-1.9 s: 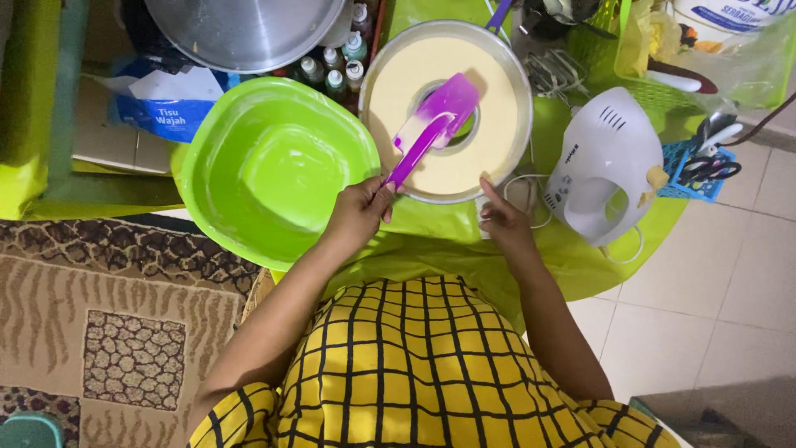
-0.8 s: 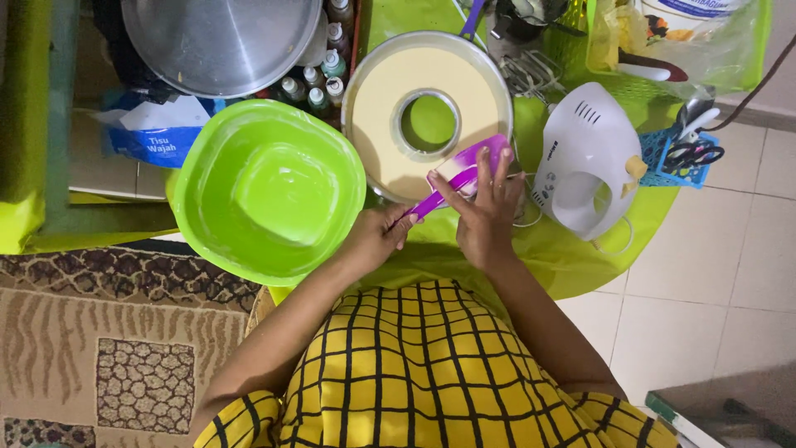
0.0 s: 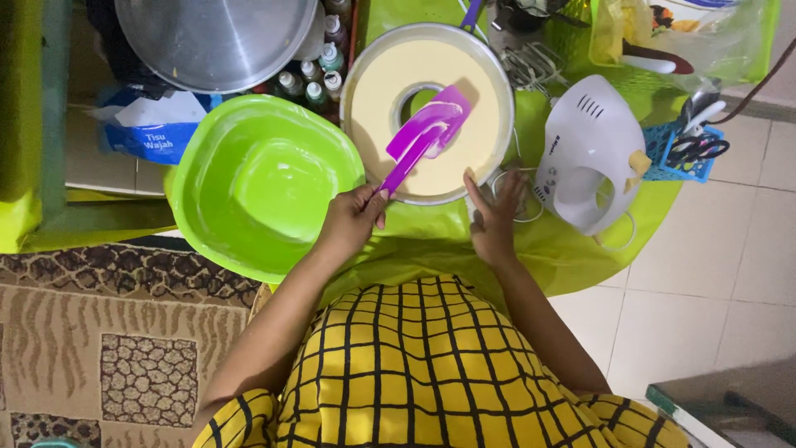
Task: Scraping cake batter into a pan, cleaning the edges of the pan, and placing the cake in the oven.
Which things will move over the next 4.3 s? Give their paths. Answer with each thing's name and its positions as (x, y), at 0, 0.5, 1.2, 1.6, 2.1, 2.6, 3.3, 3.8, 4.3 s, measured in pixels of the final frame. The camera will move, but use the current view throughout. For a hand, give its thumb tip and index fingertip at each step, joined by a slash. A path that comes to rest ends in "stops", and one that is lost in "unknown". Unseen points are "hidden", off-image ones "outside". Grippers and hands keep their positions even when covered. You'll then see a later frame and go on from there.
purple spatula: (420, 139) (451, 157) (446, 158) (432, 160) (452, 161) (448, 165) (429, 154) (441, 171) (447, 177)
left hand: (382, 196)/(390, 200) (408, 204)/(416, 205) (401, 209)/(411, 206) (390, 200)/(386, 188) (405, 207)/(401, 187) (401, 208)/(400, 189) (378, 204)/(379, 183) (396, 213)/(394, 194) (400, 216)/(400, 198)
right hand: (478, 216)/(468, 174) (480, 207)/(451, 185) (481, 185)/(450, 166) (492, 206)/(477, 172) (463, 212)/(434, 193) (463, 212)/(434, 189) (488, 207)/(479, 169) (480, 219)/(458, 188) (475, 205)/(441, 185)

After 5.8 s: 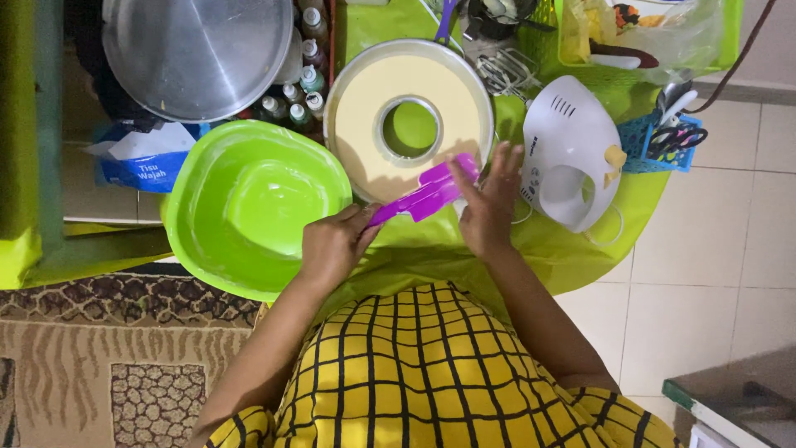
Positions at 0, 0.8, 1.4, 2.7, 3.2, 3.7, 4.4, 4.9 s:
purple spatula: (420, 194) (269, 226) (260, 220) (249, 227) stops
left hand: (378, 228)/(378, 211) (234, 261)/(221, 249) (257, 227)/(226, 193) (296, 220)/(280, 189) (299, 224)/(284, 192) (301, 223)/(289, 191) (299, 218)/(294, 186) (295, 217)/(293, 182)
right hand: (476, 190)/(451, 157) (504, 206)/(491, 171) (490, 198)/(475, 174) (468, 212)/(446, 191) (473, 149)/(470, 144) (474, 131)/(484, 135) (497, 155)/(489, 138) (508, 166)/(493, 142)

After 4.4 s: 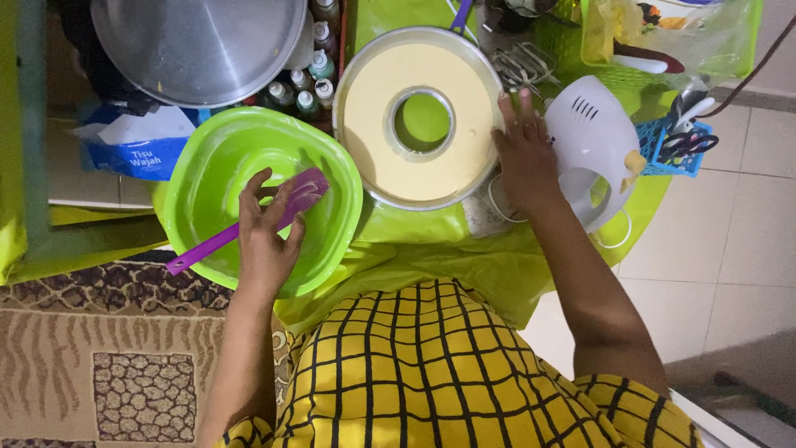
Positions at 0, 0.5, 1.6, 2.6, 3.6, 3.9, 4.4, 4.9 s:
metal ring cake pan with batter: (420, 119) (420, 119) (420, 119) (420, 119) (420, 119) (439, 127) (452, 128) (465, 131)
left hand: (300, 213)/(296, 179) (296, 212)/(295, 175) (297, 208)/(297, 170) (302, 209)/(302, 173) (361, 124)/(358, 97) (379, 72)/(366, 77) (379, 69)/(366, 86) (364, 54)/(369, 88)
right hand: (503, 153)/(497, 135) (515, 164)/(503, 141) (488, 424)/(454, 282) (475, 223)/(468, 203) (489, 196)/(493, 178) (483, 201)/(494, 183) (510, 185)/(521, 165) (544, 181)/(550, 158)

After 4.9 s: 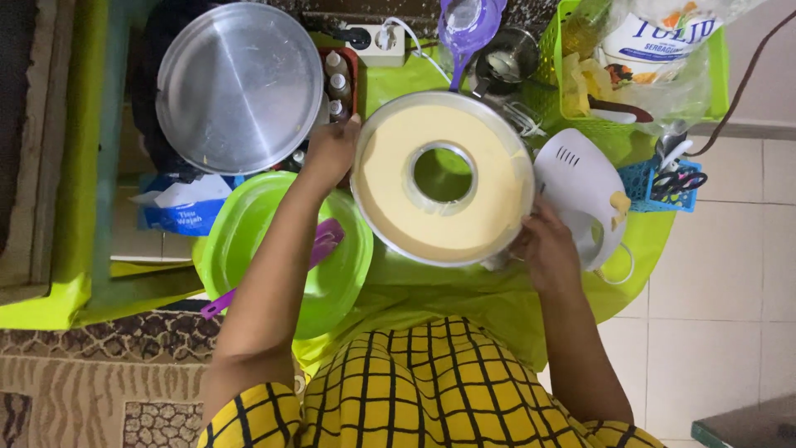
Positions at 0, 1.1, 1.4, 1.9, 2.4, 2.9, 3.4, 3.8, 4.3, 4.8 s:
green plastic mixing bowl: (286, 254) (286, 254) (286, 254) (286, 254) (286, 254) (286, 254) (272, 252) (233, 223) (200, 53) (217, 59)
metal ring cake pan with batter: (443, 177) (437, 167) (427, 169) (429, 172) (424, 172) (415, 173) stops
left hand: (353, 120)/(361, 146) (374, 116)/(364, 134) (372, 119)/(356, 143) (372, 125)/(351, 153) (375, 130)/(344, 153) (180, 247)/(181, 245) (215, 271)/(214, 260) (161, 256)/(156, 224) (140, 127)/(135, 104) (148, 185)/(160, 165)
right hand: (527, 216)/(531, 194) (499, 204)/(518, 177) (490, 210)/(506, 190) (492, 212)/(505, 188) (484, 219)/(488, 198) (438, 231)/(428, 224) (373, 255)/(368, 224) (404, 201)/(382, 169) (329, 62)/(329, 8) (478, 198)/(481, 177)

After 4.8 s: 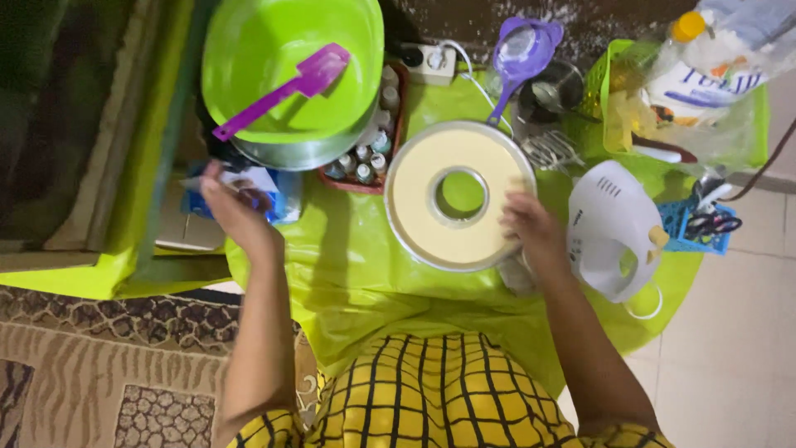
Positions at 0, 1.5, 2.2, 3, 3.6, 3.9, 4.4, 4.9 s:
metal ring cake pan with batter: (460, 195) (444, 213) (450, 218) (446, 220) stops
left hand: (201, 179)/(212, 161) (365, 198)/(364, 199) (374, 200)/(374, 206) (360, 198)/(368, 212) (366, 204)/(375, 214) (371, 187)/(376, 190) (368, 194)/(373, 192) (365, 202)/(370, 204)
right hand: (511, 221)/(515, 201) (519, 236)/(521, 222) (519, 225)/(528, 214) (510, 218)/(521, 200) (513, 226)/(522, 209) (506, 233)/(519, 222) (507, 233)/(527, 215) (501, 226)/(518, 211)

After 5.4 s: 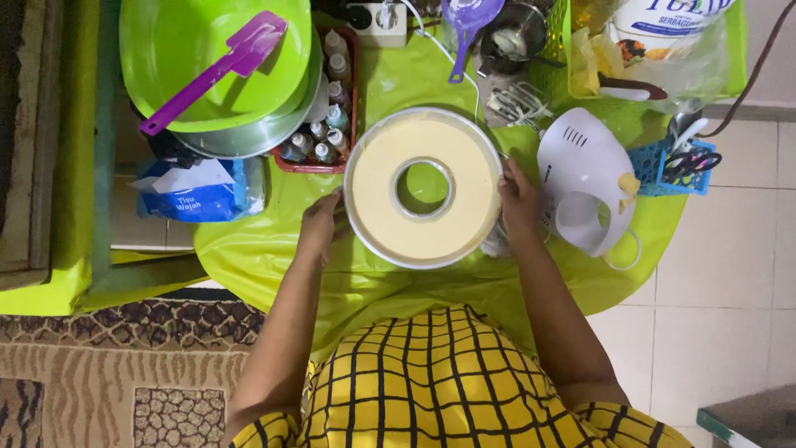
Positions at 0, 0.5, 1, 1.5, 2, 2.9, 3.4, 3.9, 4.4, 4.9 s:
left hand: (338, 191)/(342, 191) (338, 196)/(339, 182) (341, 193)/(340, 180) (342, 191)/(340, 177) (339, 196)/(344, 187) (333, 185)/(344, 183) (327, 190)/(345, 209) (325, 190)/(342, 196) (331, 178)/(350, 181) (323, 180)/(345, 181)
right hand: (503, 179)/(511, 161) (504, 195)/(507, 178) (504, 188)/(506, 171) (504, 184)/(506, 169) (503, 181)/(506, 167) (505, 195)/(507, 179) (502, 180)/(507, 162) (504, 198)/(504, 181) (511, 193)/(511, 183) (498, 179)/(502, 169)

